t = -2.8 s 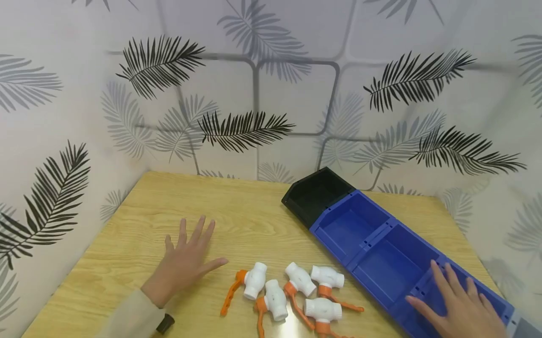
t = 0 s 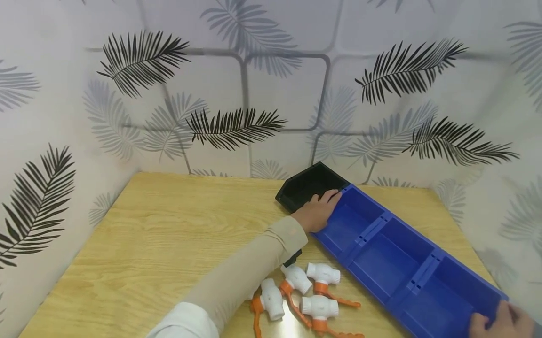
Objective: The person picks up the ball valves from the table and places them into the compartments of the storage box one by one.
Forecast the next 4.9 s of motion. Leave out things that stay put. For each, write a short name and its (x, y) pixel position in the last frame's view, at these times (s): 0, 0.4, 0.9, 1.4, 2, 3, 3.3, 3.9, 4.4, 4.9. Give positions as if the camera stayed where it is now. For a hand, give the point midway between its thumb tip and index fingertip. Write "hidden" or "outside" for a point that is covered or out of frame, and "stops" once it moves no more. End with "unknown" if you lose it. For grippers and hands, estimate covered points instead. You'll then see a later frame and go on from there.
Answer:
black, blue and gray storage box: (390, 257) (385, 252) (369, 245) (347, 233) (324, 225) (293, 220) (291, 220) stops
left hand: (330, 203) (325, 202) (309, 198) (288, 195) (264, 196) (233, 203) stops
right hand: (483, 303) (477, 292) (452, 265) (420, 239) (389, 216) (354, 201) (351, 199) stops

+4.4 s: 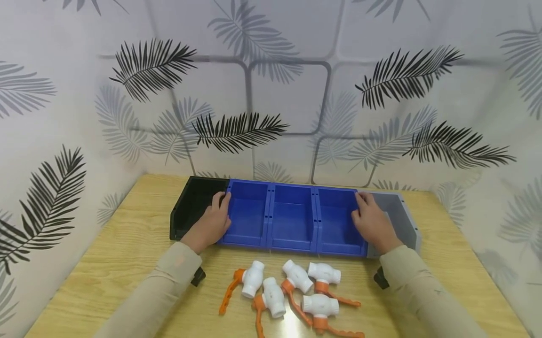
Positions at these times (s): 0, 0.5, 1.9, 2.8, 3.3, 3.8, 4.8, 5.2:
left hand: (235, 202) (235, 202) (189, 178) (187, 178) unknown
right hand: (351, 198) (351, 198) (351, 289) (335, 292) (333, 288) (334, 289) (334, 286) (334, 279)

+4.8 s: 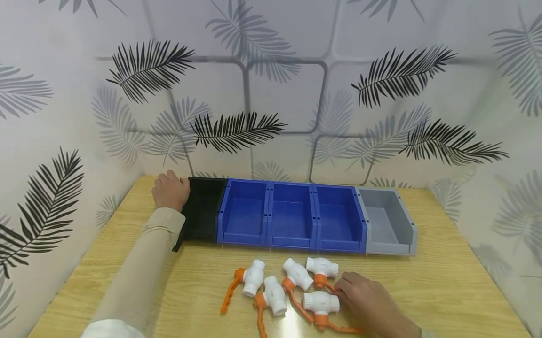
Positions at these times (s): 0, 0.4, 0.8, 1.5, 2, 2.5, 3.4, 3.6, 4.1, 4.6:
white ball valve with orange handle: (323, 272) (325, 265) (343, 245) (393, 230) (394, 227) (382, 218) (372, 212) stops
right hand: (334, 282) (333, 275) (350, 259) (395, 245) (393, 242) (381, 231) (368, 222) stops

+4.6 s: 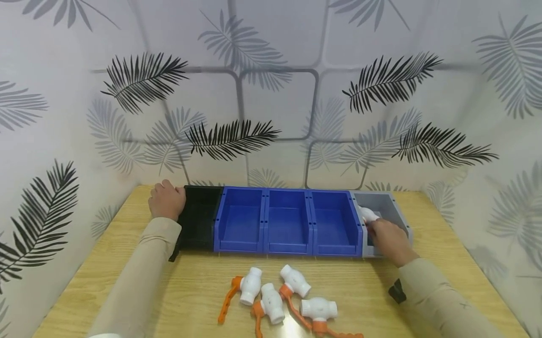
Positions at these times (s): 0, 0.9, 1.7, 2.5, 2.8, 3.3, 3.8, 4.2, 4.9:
right hand: (362, 226) (363, 228) (365, 234) (345, 291) (341, 313) (338, 323) stops

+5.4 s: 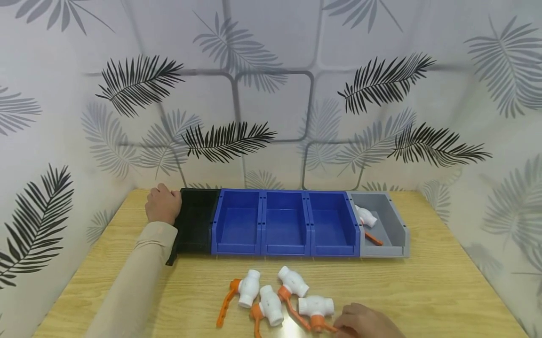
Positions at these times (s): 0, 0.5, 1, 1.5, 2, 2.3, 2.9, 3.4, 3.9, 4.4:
white ball valve with orange handle: (317, 313) (317, 309) (319, 309) (325, 301) (337, 267) (340, 248) (332, 222) (323, 216) stops
right hand: (331, 320) (331, 315) (332, 311) (337, 304) (346, 274) (349, 257) (335, 231) (322, 221) (320, 224) (317, 227)

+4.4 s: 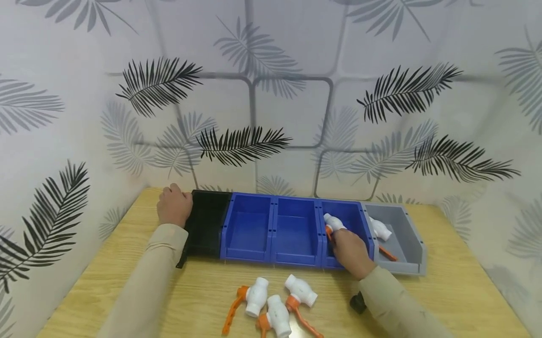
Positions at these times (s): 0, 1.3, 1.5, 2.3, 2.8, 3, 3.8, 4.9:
right hand: (329, 237) (328, 236) (330, 236) (332, 295) (317, 316) (311, 320) (306, 316) (307, 304)

